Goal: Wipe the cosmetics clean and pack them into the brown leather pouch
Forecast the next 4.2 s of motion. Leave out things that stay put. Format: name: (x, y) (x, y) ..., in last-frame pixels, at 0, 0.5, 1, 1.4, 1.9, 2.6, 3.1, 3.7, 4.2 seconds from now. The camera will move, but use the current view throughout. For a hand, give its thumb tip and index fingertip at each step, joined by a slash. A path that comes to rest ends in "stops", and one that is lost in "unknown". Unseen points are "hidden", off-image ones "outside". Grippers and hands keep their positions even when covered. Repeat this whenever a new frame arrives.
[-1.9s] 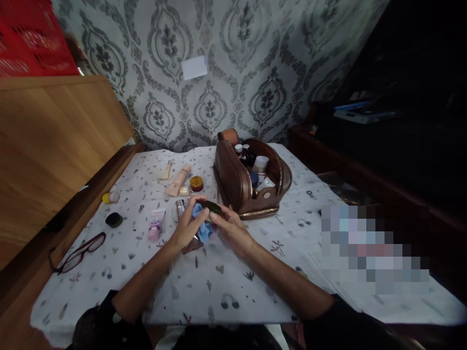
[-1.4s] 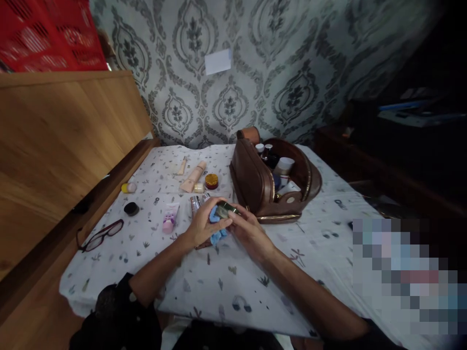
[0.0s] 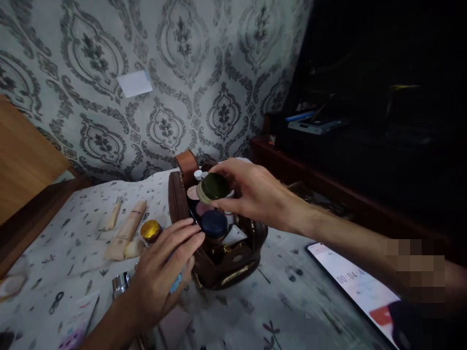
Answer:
blue cleaning cloth: (176, 283) (175, 283) (175, 282) (176, 283) (173, 284) (140, 239) (152, 229) (120, 303) (137, 335)
green cream jar: (213, 190) hidden hidden hidden hidden hidden (206, 203) stops
red jar with gold lid: (151, 231) (151, 231) (151, 231) (151, 231) (151, 231) (151, 231) (157, 227) (151, 279) (161, 339)
left hand: (188, 255)/(208, 236) (185, 257)/(204, 235) (186, 256)/(205, 234) (187, 256)/(207, 234) (186, 259)/(206, 235) (147, 220)/(153, 204) (157, 232)/(159, 221) (151, 289)/(149, 268) (153, 314)/(152, 321)
right hand: (211, 203)/(206, 179) (205, 199)/(193, 205) (201, 204)/(197, 211) (210, 231)/(204, 224) (205, 224)/(204, 222) (197, 201)/(215, 206) (171, 258)/(188, 268) (145, 341)/(156, 263) outside/(144, 316)

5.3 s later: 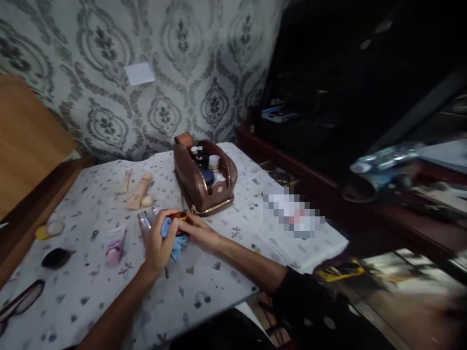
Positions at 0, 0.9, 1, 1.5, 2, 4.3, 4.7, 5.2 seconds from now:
blue cleaning cloth: (174, 239) (176, 242) (179, 241) (182, 243) (173, 246) (168, 252) (190, 207) (188, 191)
red jar with gold lid: (181, 221) (185, 219) (187, 222) (188, 222) (176, 225) (173, 230) (201, 188) (197, 149)
left hand: (175, 219)/(179, 214) (184, 226)/(184, 205) (185, 225)/(185, 208) (185, 228)/(184, 211) (168, 222)/(173, 212) (173, 208)/(174, 211) (197, 165)/(201, 170) (188, 174)/(198, 172)
right hand: (177, 222)/(173, 220) (192, 202)/(183, 223) (192, 203)/(185, 224) (191, 205)/(187, 220) (181, 225)/(178, 224) (178, 249)/(175, 212) (204, 199)/(205, 169) (198, 156)/(196, 144)

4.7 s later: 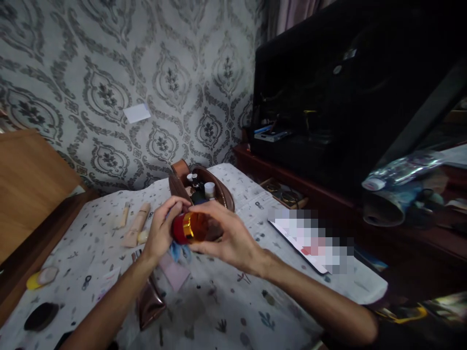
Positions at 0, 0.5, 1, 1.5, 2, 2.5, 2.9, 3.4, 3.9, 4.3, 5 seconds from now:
blue cleaning cloth: (177, 253) (178, 230) (177, 230) (177, 227) (183, 224) (128, 257) (135, 279) (133, 273) (132, 268) (144, 262) (149, 284)
red jar with gold lid: (190, 227) (190, 178) (189, 184) (189, 188) stops
small cream-colored jar: (142, 236) (142, 236) (142, 236) (142, 236) (142, 236) (142, 236) (142, 236) (147, 239) (152, 242) (158, 245) (156, 265)
left hand: (183, 203)/(190, 206) (177, 210)/(189, 206) (175, 212)/(187, 205) (174, 215)/(188, 203) (177, 216)/(190, 203) (126, 223)/(134, 225) (144, 264)/(146, 261) (145, 235)/(140, 231) (146, 234)/(141, 232) (156, 250)/(153, 240) (157, 247)/(158, 260)
right hand: (188, 247)/(188, 211) (190, 187)/(186, 175) (186, 190)/(187, 185) (187, 178)/(189, 179) (202, 192)/(204, 200) (189, 245)/(185, 256) (163, 284)/(158, 269) (161, 272)/(154, 257) (161, 270)/(155, 257) (161, 250)/(156, 249) (159, 261)/(158, 257)

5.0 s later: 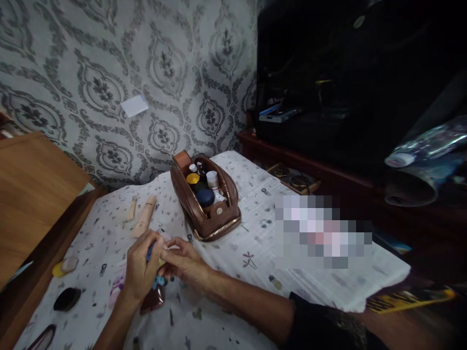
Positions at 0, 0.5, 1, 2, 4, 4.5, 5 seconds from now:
blue cleaning cloth: (155, 272) (155, 273) (158, 264) (182, 231) (69, 282) (96, 283) (148, 284)
small cream-colored jar: (163, 255) (161, 257) (167, 251) hidden (222, 189) stops
small jar with black lid: (67, 299) (67, 299) (67, 299) (67, 299) (67, 299) (112, 285) (165, 268)
left hand: (161, 238)/(163, 250) (154, 231)/(163, 245) (158, 222)/(163, 241) (190, 220)/(198, 217) (68, 259)/(65, 260) (78, 286)/(75, 288) (161, 267)/(166, 255)
right hand: (163, 250)/(164, 247) (164, 243)/(160, 253) (167, 252)/(169, 240) (217, 187)/(223, 192) (156, 285)/(149, 292) (157, 285)/(151, 292) (160, 261)/(157, 267)

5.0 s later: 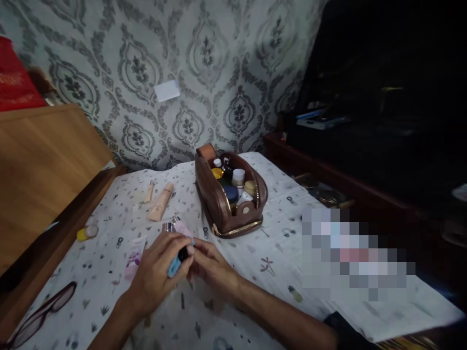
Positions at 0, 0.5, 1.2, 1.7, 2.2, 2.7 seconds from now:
blue cleaning cloth: (174, 266) (188, 233) (180, 242) (193, 235) (213, 193) (206, 202)
small jar with black lid: (184, 254) (197, 237) (192, 247) (201, 259) (262, 177) (230, 159)
left hand: (187, 253)/(192, 243) (192, 225)/(197, 222) (191, 228)/(190, 224) (204, 232)/(202, 215) (227, 193)/(231, 184) (214, 197)/(219, 186)
right hand: (188, 247)/(180, 252) (197, 249)/(204, 236) (196, 251)/(198, 230) (213, 252)/(210, 226) (259, 179)/(263, 162) (229, 164)/(225, 155)

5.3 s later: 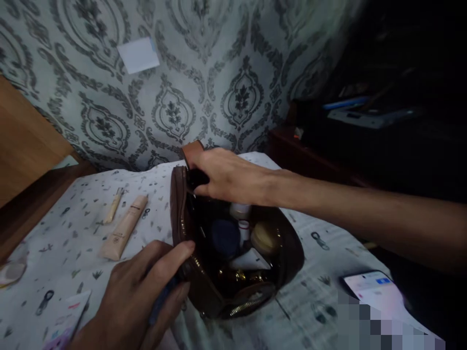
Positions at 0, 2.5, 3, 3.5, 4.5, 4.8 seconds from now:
left hand: (175, 277)/(192, 248) (174, 277)/(190, 244) (176, 276)/(194, 243) (180, 278)/(196, 247) (185, 276)/(200, 242) (185, 274)/(201, 243)

